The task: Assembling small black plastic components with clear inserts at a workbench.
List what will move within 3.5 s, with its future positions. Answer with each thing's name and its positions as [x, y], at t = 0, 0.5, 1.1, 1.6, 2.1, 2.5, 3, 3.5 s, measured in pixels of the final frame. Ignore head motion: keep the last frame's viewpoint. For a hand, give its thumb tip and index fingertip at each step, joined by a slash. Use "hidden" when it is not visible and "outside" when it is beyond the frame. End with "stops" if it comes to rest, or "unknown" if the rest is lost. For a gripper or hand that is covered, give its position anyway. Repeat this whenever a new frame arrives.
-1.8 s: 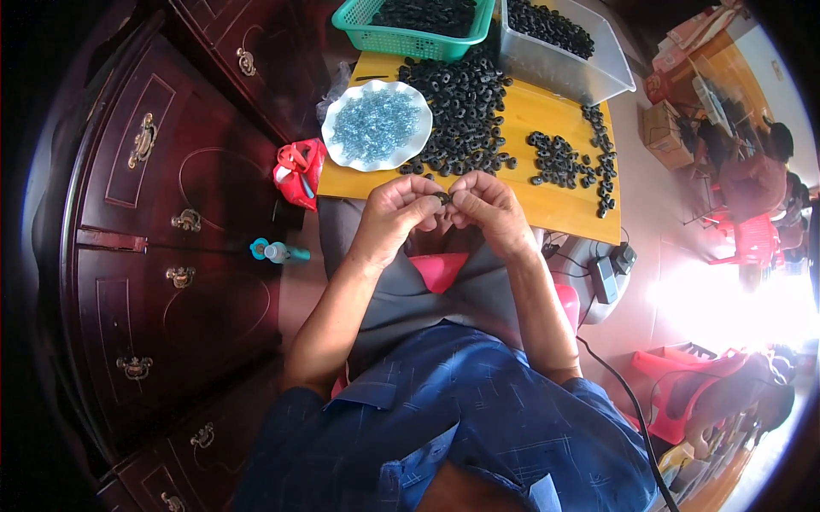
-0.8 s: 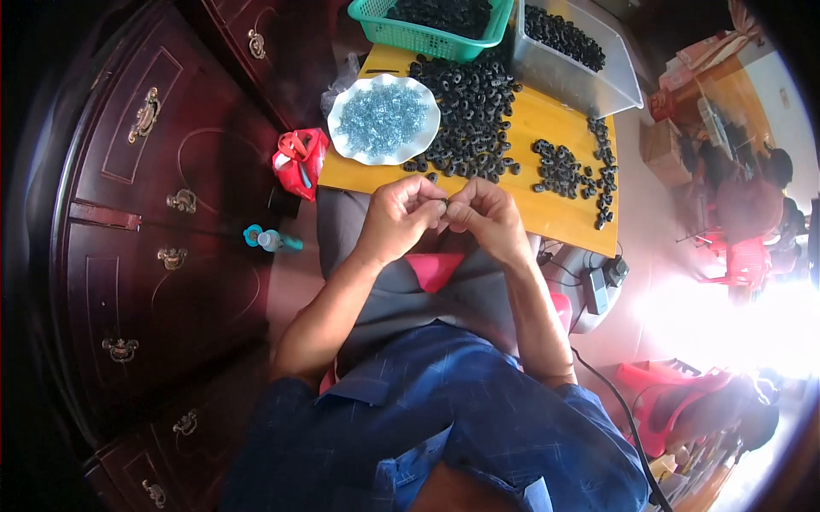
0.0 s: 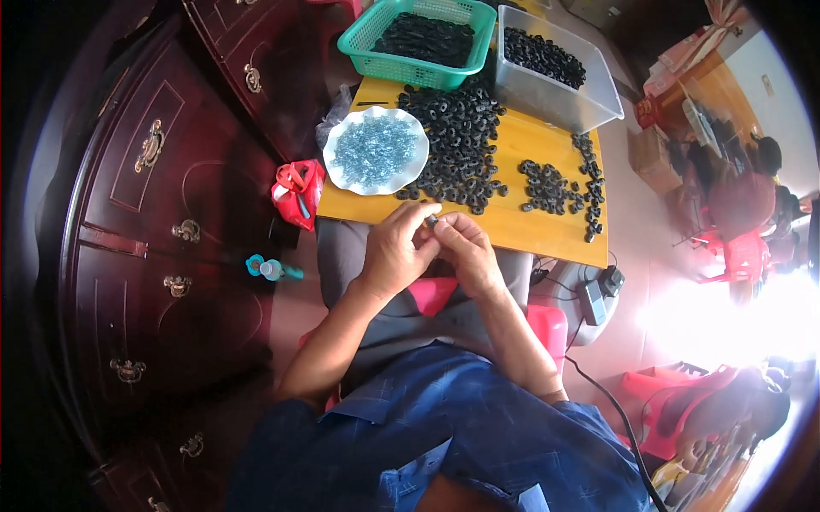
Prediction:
small black plastic component: [432, 220] [429, 222] [420, 220] [418, 217] [451, 190] hidden hidden hidden
left hand: [437, 235]/[438, 205] [438, 230]/[434, 213] [432, 225]/[428, 209] [428, 224]/[427, 209] [428, 222]/[424, 200] [435, 227]/[439, 220] [438, 234]/[439, 228] [437, 233]/[441, 227]
right hand: [444, 221]/[435, 227] [456, 216]/[431, 220] [436, 214]/[420, 225] [432, 215]/[414, 232] [457, 189]/[449, 197] [464, 72]/[464, 65] [566, 164]/[566, 162] [509, 189]/[515, 179]

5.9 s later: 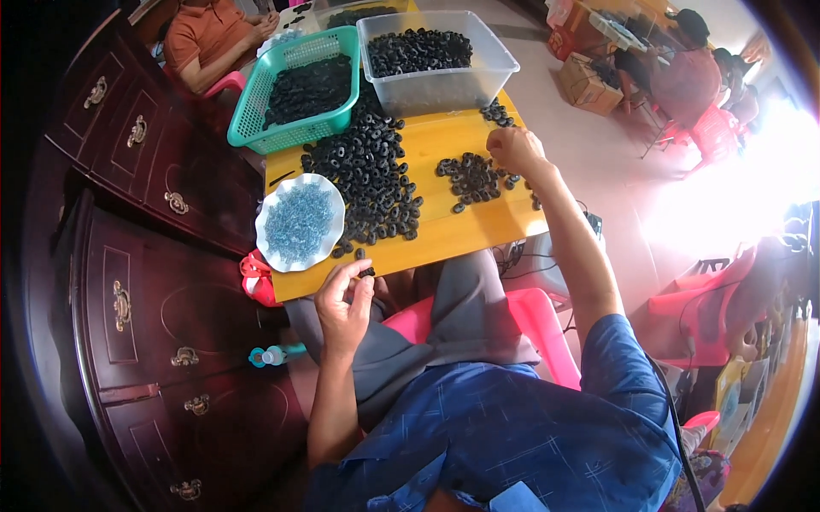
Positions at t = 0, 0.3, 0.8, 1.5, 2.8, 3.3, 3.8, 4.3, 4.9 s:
small black plastic component: [366, 273] [366, 273] [367, 273] [362, 271] [380, 286] [378, 283] stops
left hand: [369, 280]/[368, 265] [369, 280]/[368, 265] [368, 279]/[367, 265] [368, 274]/[362, 261] [385, 287]/[380, 276] [381, 283]/[377, 274] [378, 283]/[375, 274] unknown
right hand: [496, 149]/[492, 147] [494, 156]/[491, 152] [491, 155]/[496, 149] [414, 215]/[412, 213] [391, 286]/[394, 285] [443, 211]/[461, 175] [434, 223]/[453, 185] [467, 203]/[476, 175] [452, 190]/[450, 185]

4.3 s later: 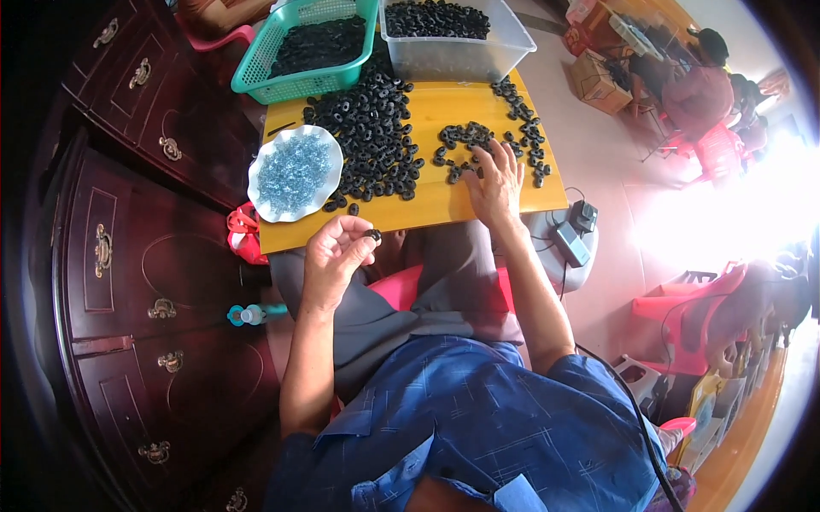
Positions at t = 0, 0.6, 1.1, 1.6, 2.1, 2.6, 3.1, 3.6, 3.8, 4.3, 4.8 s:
small black plastic component: [371, 235] [370, 234] [370, 234] [371, 233] [381, 236] [406, 230] [416, 227] [417, 228] [413, 228] [415, 229] [408, 220]
right hand: [469, 172]/[480, 146] [455, 158]/[453, 153] [456, 158]/[455, 156] [460, 146]/[465, 145] [407, 215]/[401, 210] [421, 221]/[414, 219] [430, 218]/[425, 220] [430, 221]/[428, 222] [427, 223]/[426, 225] [424, 227]/[425, 229] [421, 221]/[418, 224]

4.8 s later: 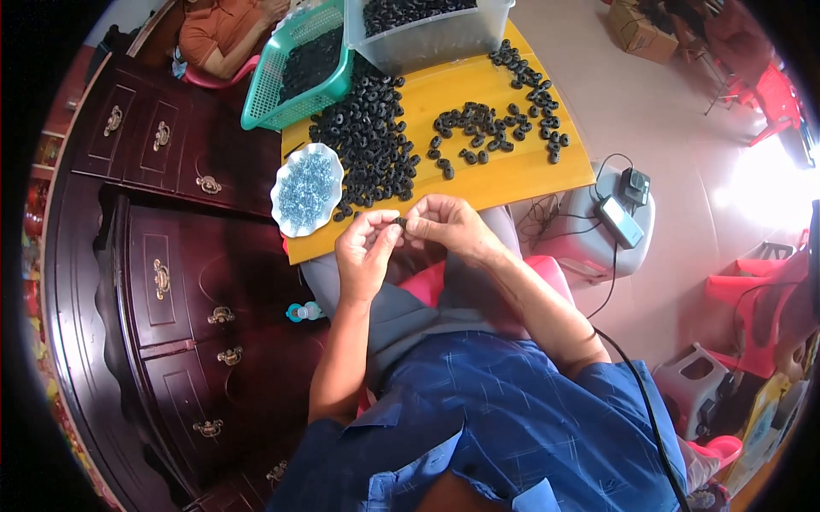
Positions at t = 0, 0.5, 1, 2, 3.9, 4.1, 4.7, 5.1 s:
small black plastic component: [400, 223] [410, 203] [414, 200] [296, 58] hidden hidden hidden hidden
left hand: [395, 227]/[395, 215] [420, 224]/[408, 192] [418, 203]/[418, 184] [300, 61]/[301, 47] [452, 71]/[455, 60] [452, 74]/[456, 67] [445, 73]/[449, 67] [436, 93]/[457, 92]
right hand: [410, 223]/[411, 225] [424, 199]/[417, 206] [429, 192]/[422, 199] [439, 188]/[431, 191] [443, 188]/[432, 191] unknown

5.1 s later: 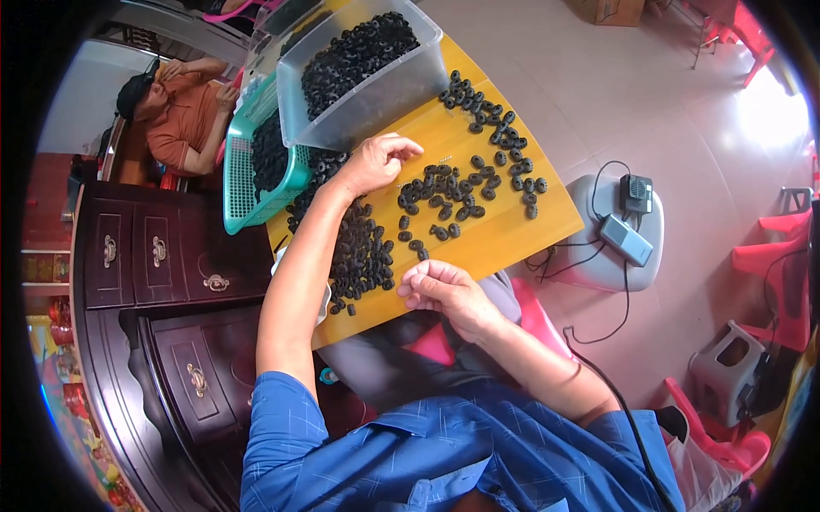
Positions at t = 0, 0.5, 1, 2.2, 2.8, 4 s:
small black plastic component: [454, 230] [454, 230] hidden [413, 277] [394, 304] [390, 312]
left hand: [395, 159]/[417, 151] [405, 181]/[402, 175] [366, 212]/[362, 215] [386, 310]/[387, 304] [382, 313]/[379, 309] [377, 322]/[374, 317]
right hand: [416, 277]/[407, 282] [417, 275]/[409, 280] [451, 253]/[449, 239] [420, 264]/[407, 262] [404, 299]/[394, 293] [396, 306]/[390, 299]

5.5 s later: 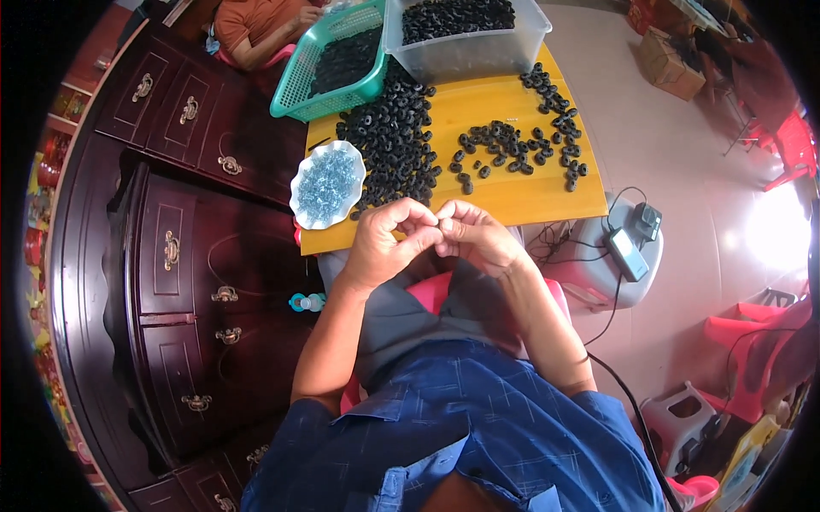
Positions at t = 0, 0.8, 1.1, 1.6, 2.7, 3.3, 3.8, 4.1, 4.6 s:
small black plastic component: [438, 227] [442, 219] [443, 219] [447, 216] [446, 211] [443, 203] [456, 193] [456, 193] [455, 200]
left hand: [434, 228]/[430, 221] [477, 164]/[480, 158] [478, 165]/[478, 161] [457, 150]/[458, 151] [439, 209]/[438, 211] [441, 204]/[440, 188] [455, 202]/[456, 177] [455, 201]/[456, 176] [451, 206]/[455, 188]
right hand: [447, 220]/[441, 221] [453, 214]/[447, 216] [453, 215]/[445, 215] [459, 212]/[450, 211] [451, 210]/[455, 210] [456, 202]/[450, 205] [472, 192]/[461, 191] [471, 193]/[465, 194] [467, 196]/[461, 201]

